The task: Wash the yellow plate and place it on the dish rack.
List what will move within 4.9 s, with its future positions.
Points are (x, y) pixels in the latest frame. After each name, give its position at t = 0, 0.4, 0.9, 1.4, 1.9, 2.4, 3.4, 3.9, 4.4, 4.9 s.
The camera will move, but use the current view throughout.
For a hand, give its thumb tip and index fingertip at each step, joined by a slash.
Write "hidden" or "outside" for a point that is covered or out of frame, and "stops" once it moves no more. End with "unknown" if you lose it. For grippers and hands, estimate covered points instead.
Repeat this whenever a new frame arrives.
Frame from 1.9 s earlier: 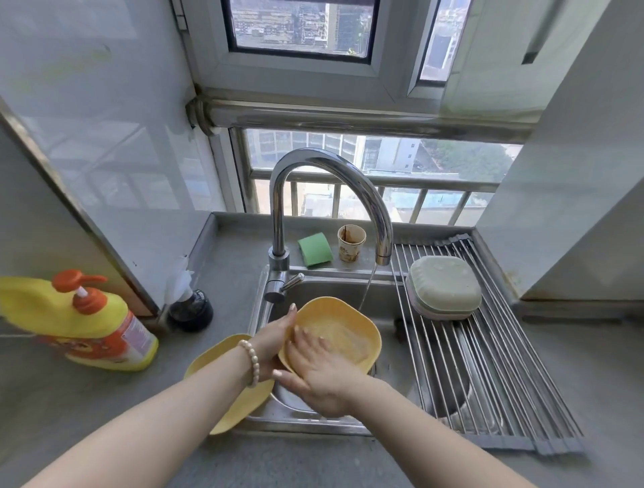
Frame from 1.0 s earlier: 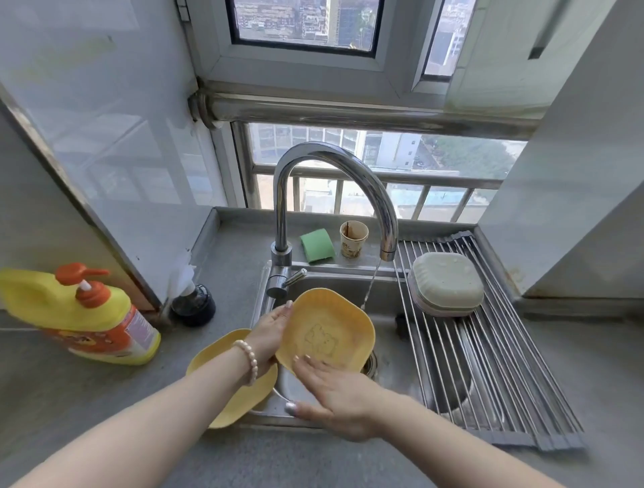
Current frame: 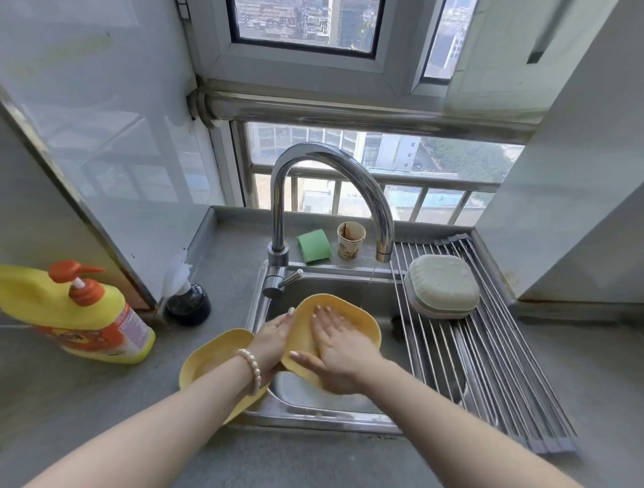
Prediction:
yellow square plate: (329, 340) (311, 336) (315, 338) (308, 317) (322, 328) (315, 334) (318, 310) (329, 317) (341, 325) (343, 324)
left hand: (293, 309)/(306, 318) (281, 296)/(293, 310) (288, 308)/(308, 323) (272, 290)/(302, 293) (279, 301)/(293, 303) (279, 285)/(279, 302) (283, 279)/(303, 298) (290, 297)/(300, 311) (317, 290)/(336, 334) (312, 298)/(324, 300)
right hand: (295, 351)/(314, 308) (313, 403)/(299, 379) (326, 320)/(356, 328) (267, 304)/(277, 272) (271, 302)/(271, 289) (343, 287)/(337, 311) (333, 288)/(342, 284) (347, 291)/(350, 277) (367, 274)/(365, 318) (338, 339)/(346, 306)

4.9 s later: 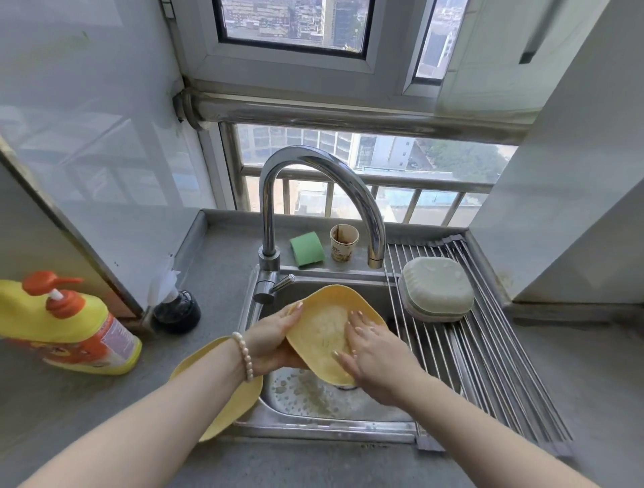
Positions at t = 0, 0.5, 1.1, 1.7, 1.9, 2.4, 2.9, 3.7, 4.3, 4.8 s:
yellow square plate: (335, 333) (317, 336) (312, 352) (342, 319) (351, 326) (360, 318) (377, 313) (352, 315) (340, 322) (345, 309)
chrome faucet lever: (282, 284) (282, 284) (283, 284) (278, 297) stops
left hand: (303, 307)/(316, 308) (280, 306)/(294, 315) (279, 320)/(287, 332) (305, 305)/(315, 313) (321, 311)/(330, 313) (327, 302)/(340, 305) (341, 300)/(361, 296) (324, 287)/(329, 301) (320, 327)/(325, 311) (311, 302)/(315, 295)
right hand: (328, 350)/(338, 314) (312, 378)/(310, 365) (294, 265)/(295, 269) (318, 314)/(318, 323) (358, 332)/(364, 315) (343, 324)/(356, 296) (328, 307)/(348, 286) (369, 350)/(369, 326) (376, 365)/(367, 343) (345, 344)/(353, 353)

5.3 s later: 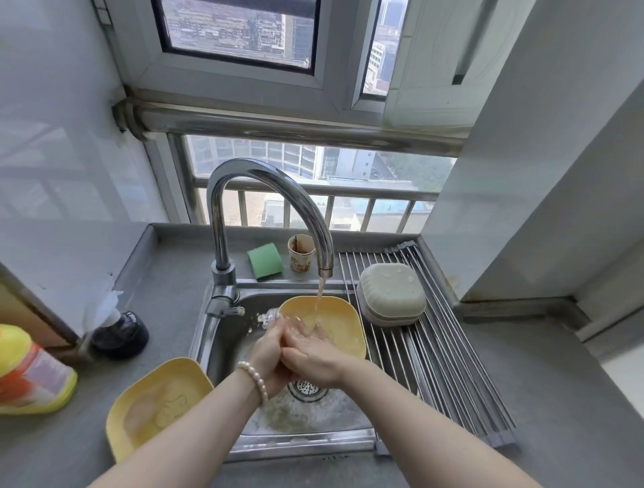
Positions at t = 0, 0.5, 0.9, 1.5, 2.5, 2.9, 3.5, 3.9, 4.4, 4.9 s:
yellow square plate: (321, 332) (311, 341) (311, 330) (298, 334) (299, 336) (307, 332) (327, 322) (316, 334) (319, 330) (322, 332)
left hand: (284, 315)/(306, 320) (280, 318)/(289, 318) (274, 309)/(284, 312) (281, 338)/(275, 320) (267, 323)/(275, 330) (278, 305)/(295, 342) (276, 298)/(294, 301) (296, 285)/(289, 319) (329, 293)/(307, 282) (324, 280)/(312, 292)
right hand: (281, 349)/(276, 318) (293, 343)/(318, 325) (263, 359)/(266, 328) (320, 389)/(325, 381) (323, 329)/(315, 328) (330, 320)/(319, 318) (283, 295)/(281, 277) (321, 279)/(319, 301) (339, 277)/(335, 293) (343, 280)/(333, 299)

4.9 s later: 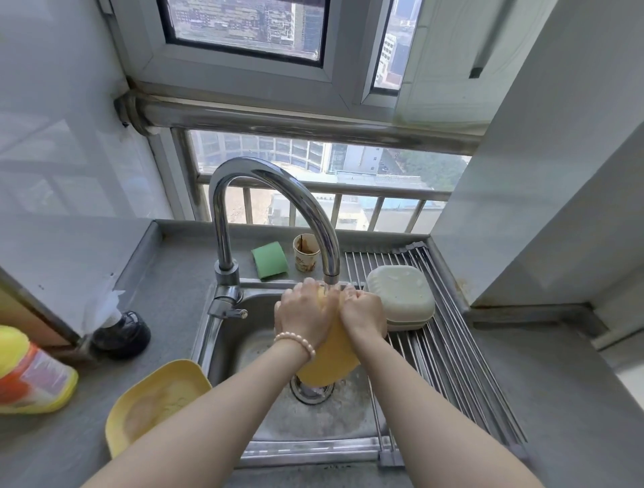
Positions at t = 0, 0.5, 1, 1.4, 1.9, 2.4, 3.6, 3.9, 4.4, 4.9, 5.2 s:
yellow square plate: (327, 337) (325, 335) (322, 330) (325, 329) (319, 333) (317, 333) (316, 328) (320, 325) (325, 326) (317, 336) (321, 335)
left hand: (330, 284)/(318, 295) (342, 289)/(319, 295) (315, 275)/(303, 311) (299, 277)/(299, 310) (337, 288)/(305, 288) (300, 274)/(301, 296) (324, 279)/(305, 294) (311, 277)/(302, 289) (327, 283)/(300, 290) (312, 280)/(309, 305) (331, 279)/(318, 303)
right hand: (350, 283)/(340, 303) (353, 285)/(338, 300) (354, 289)/(344, 307) (323, 281)/(337, 286) (345, 290)/(332, 300) (349, 299)/(348, 309) (343, 279)/(331, 297) (346, 280)/(342, 307) (358, 306)/(350, 314) (338, 288)/(331, 306) (335, 282)/(329, 299)

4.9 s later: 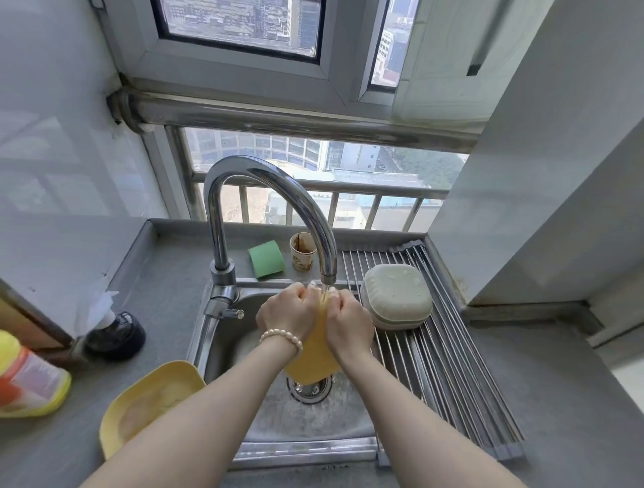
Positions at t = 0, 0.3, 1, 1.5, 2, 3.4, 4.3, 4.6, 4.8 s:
yellow square plate: (315, 336) (319, 335) (313, 328) (312, 321) (301, 315) (330, 325) (308, 309) (300, 307) (310, 311)
left hand: (310, 280)/(306, 305) (328, 279)/(316, 303) (296, 268)/(295, 294) (293, 272)/(288, 298) (254, 286)/(262, 304) (341, 302)/(324, 271) (294, 269)/(283, 291) (281, 272)/(279, 300) (293, 274)/(283, 302)
right hand: (336, 288)/(328, 306) (333, 281)/(327, 299) (344, 298)/(339, 309) (339, 275)/(340, 280) (268, 323)/(268, 288) (375, 296)/(363, 308) (314, 277)/(335, 269) (300, 307)/(303, 298) (343, 282)/(344, 274)

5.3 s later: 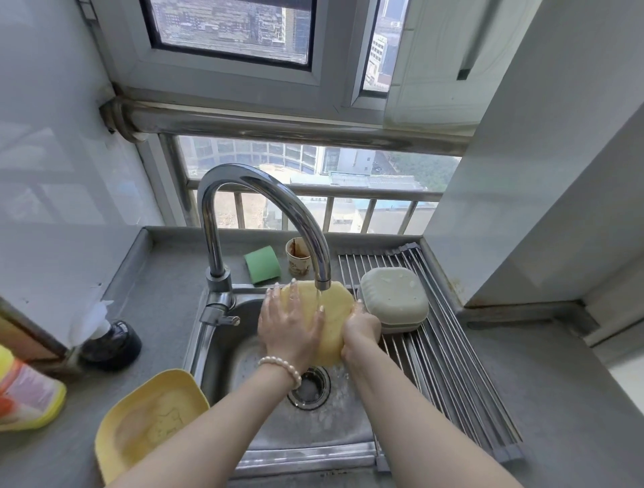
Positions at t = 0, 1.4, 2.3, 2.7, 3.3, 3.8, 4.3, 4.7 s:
yellow square plate: (316, 322) (326, 314) (300, 304) (292, 305) (289, 300) (293, 311) (288, 305) (300, 310)
left hand: (323, 302)/(291, 277) (280, 293)/(301, 304) (256, 273)/(275, 294) (249, 272)/(265, 300) (288, 307)/(286, 307) (282, 318)/(282, 316) (252, 296)/(262, 294) (292, 316)/(276, 299)
right hand: (357, 301)/(344, 314) (286, 318)/(302, 285) (286, 353)/(273, 335) (298, 345)/(314, 333) (293, 342)/(285, 341) (334, 362)/(320, 345) (308, 349)/(313, 347) (297, 354)/(292, 352)

